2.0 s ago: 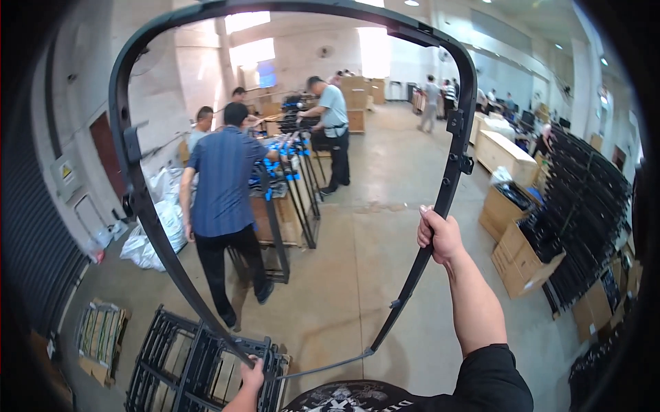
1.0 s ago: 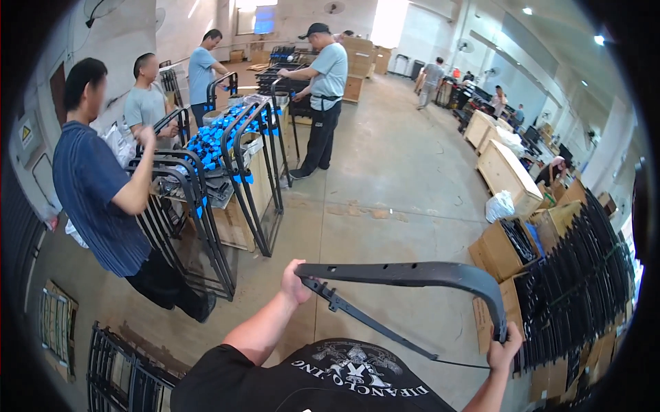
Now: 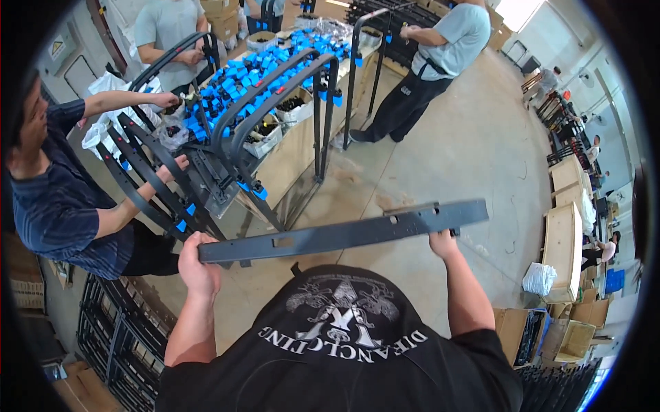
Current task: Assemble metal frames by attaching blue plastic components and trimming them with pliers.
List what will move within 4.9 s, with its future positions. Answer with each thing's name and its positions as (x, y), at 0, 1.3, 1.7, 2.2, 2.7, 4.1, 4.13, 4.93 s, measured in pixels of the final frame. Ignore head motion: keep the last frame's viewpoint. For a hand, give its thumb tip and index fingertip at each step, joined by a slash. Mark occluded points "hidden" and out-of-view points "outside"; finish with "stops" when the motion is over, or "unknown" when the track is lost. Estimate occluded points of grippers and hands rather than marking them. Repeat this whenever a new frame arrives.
black U-shaped metal frame: (345, 234) (296, 132) (308, 121) (309, 118) (305, 126) stops
left hand: (195, 234)/(205, 245) (229, 173)/(220, 174) (251, 152)/(255, 170) (255, 145)/(258, 162) (247, 144)/(238, 148) (307, 113)/(302, 112) (306, 114)/(301, 113) (300, 113)/(291, 117)
right hand: (429, 227)/(429, 218) (371, 120)/(372, 120) (343, 70)/(344, 84) (339, 69)/(342, 82) (340, 65)/(339, 69) (421, 154)/(424, 157) (422, 155)/(425, 158) (409, 152)/(412, 154)

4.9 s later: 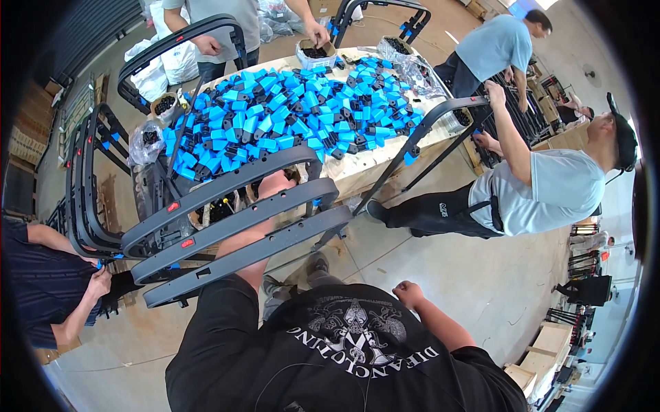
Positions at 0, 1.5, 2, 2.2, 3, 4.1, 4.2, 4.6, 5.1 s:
left hand: (293, 183)/(284, 179) (262, 177)/(258, 171) (287, 235)/(287, 227) (294, 258)/(288, 252) (233, 205)/(230, 201) (292, 251)/(290, 244) (288, 241)/(287, 235) (234, 167)/(223, 151) (237, 169)/(231, 154)
right hand: (393, 290)/(397, 291) (372, 280)/(377, 281) (307, 241)/(297, 250) (290, 239)/(284, 250) (336, 277)/(338, 283) (294, 236)/(290, 248) (295, 237)/(297, 249) (333, 254)/(341, 270) (352, 264)/(356, 275)

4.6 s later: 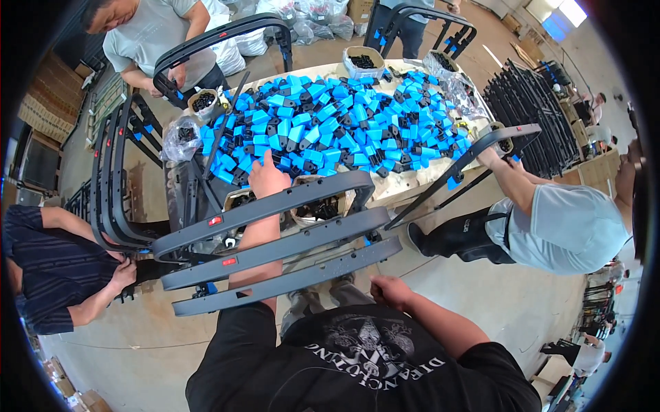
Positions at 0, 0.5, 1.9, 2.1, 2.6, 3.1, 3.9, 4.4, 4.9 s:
blue and black plastic component: hidden hidden hidden hidden hidden (303, 256) (353, 314) (340, 340) (358, 327)
blue and black plastic component: hidden hidden hidden hidden hidden (313, 277) (338, 316) (319, 327) (336, 333)
left hand: (280, 174)/(270, 156) (282, 175)/(277, 159) (277, 180)/(275, 174) (278, 173)/(278, 167) (276, 169)/(266, 156) (312, 266)/(308, 251) (348, 323)/(344, 303) (330, 338)/(330, 303) (350, 322)/(354, 308)
right hand: (372, 274)/(378, 291) (388, 285)/(390, 296) (386, 291)/(388, 301) (386, 291)/(389, 300) (386, 294)/(389, 302) (363, 278)/(362, 291) (338, 288)/(329, 294) (337, 324)/(331, 315) (356, 309)/(351, 304)

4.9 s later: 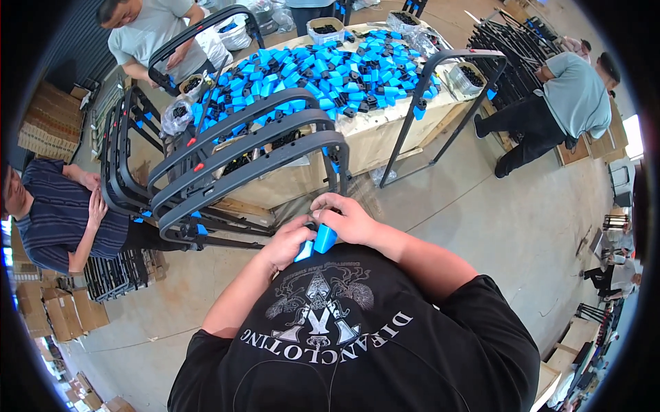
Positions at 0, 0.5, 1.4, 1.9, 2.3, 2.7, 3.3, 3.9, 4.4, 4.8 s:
blue and black plastic component: (325, 236) (352, 214) (339, 203) (344, 205) (351, 196) (346, 195) (359, 182) (361, 182) (359, 181) (355, 174)
blue and black plastic component: (305, 247) (325, 241) (315, 220) (320, 216) (323, 210) (320, 209) (341, 208) (342, 209) (338, 207) (331, 211)
left hand: (317, 233)/(322, 222) (343, 214)/(341, 213) (326, 200)/(326, 201) (333, 202)/(332, 196) (335, 194)/(336, 188) (330, 191)/(330, 184) (352, 190)/(351, 185) (356, 189)/(349, 186) (353, 187)/(345, 187) (340, 185)/(335, 191)
right hand: (318, 214)/(315, 213) (339, 186)/(336, 195) (363, 195)/(363, 196) (369, 194)/(365, 196) (368, 195)/(365, 196) (360, 189)/(359, 192) (362, 170)/(358, 172) (359, 169)/(356, 171) (354, 169)/(356, 177) (362, 162)/(357, 179)

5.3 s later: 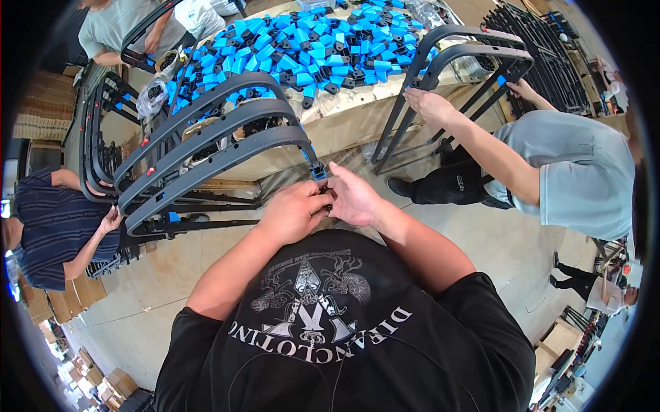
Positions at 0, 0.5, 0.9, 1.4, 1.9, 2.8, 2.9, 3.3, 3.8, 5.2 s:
blue and black plastic component: (295, 210) (293, 212) (304, 201) (300, 200) (293, 199) (268, 224) (266, 228) (254, 241) (207, 263) (193, 239)
handful of small black screws: (327, 198) hidden hidden hidden hidden (315, 204) (307, 205) (273, 227) hidden hidden
left hand: (325, 214)/(328, 201) (300, 173)/(305, 183) (304, 164)/(309, 176) (307, 175)/(305, 174) (301, 169)/(301, 167) (323, 209)/(313, 199) (313, 213)/(305, 205) (244, 209)/(248, 212) (178, 242)/(180, 243) (174, 231)/(177, 236)
right hand: (334, 162)/(310, 187) (324, 172)/(331, 172) (323, 171)/(330, 168) (322, 171)/(330, 168) (321, 172)/(329, 167) (319, 187)/(307, 199) (309, 184)/(294, 200) (262, 216)/(264, 222) (202, 270)/(211, 266) (187, 241)/(189, 232)

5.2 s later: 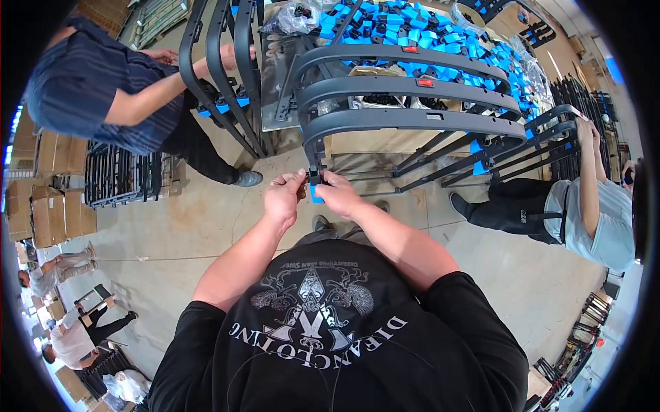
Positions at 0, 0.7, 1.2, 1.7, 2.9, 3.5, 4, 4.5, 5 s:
blue and black plastic component: (317, 190) (314, 184) (316, 179) stops
handful of small black screws: hidden hidden (333, 182) (323, 193) hidden hidden hidden hidden hidden
left hand: (301, 171)/(301, 179) (310, 193)/(301, 173) (313, 192)/(309, 172) (323, 196)/(321, 187) (309, 176)/(304, 179) stops
right hand: (316, 188)/(311, 180) (316, 186)/(311, 180) (343, 164)/(328, 169) (332, 186)/(326, 186) (322, 174)/(322, 169) (323, 172)/(322, 171) (322, 161)/(322, 176) (320, 164)/(321, 169) (319, 160)/(319, 167)

